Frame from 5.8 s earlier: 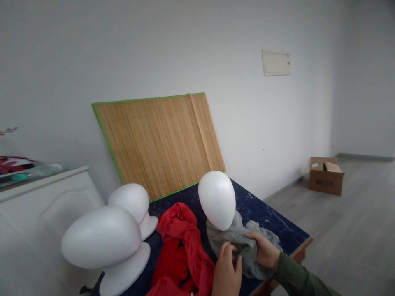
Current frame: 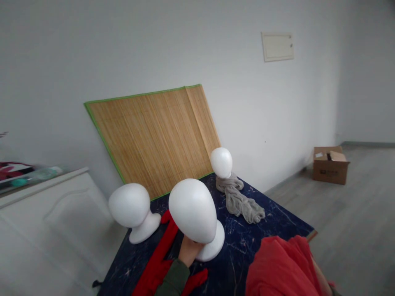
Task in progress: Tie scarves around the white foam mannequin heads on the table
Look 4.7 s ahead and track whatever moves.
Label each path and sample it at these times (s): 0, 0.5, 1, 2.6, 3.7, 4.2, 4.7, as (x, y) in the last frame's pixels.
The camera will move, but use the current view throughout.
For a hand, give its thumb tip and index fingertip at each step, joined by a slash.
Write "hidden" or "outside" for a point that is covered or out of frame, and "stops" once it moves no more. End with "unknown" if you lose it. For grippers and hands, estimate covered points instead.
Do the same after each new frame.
coral red scarf: hidden hidden (225, 287) (179, 255) (202, 257) (208, 259) (212, 258)

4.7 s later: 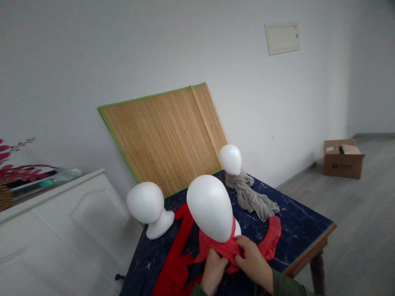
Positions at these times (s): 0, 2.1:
white foam mannequin head: (210, 209) (244, 174)
coral red scarf: (228, 251) (250, 203)
left hand: (230, 252)/(227, 241) (224, 248)/(225, 231)
right hand: (240, 257)/(230, 247) (263, 185)/(261, 186)

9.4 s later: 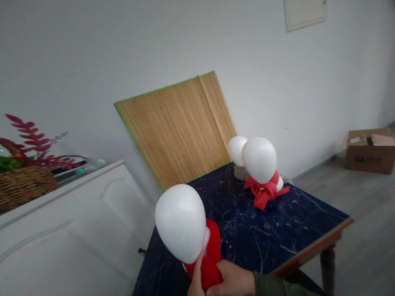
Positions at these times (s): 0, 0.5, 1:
dark red knit scarf: (209, 259) (200, 267) (228, 257)
right hand: outside/(208, 293) (234, 221)/(228, 220) (231, 229)/(222, 221)

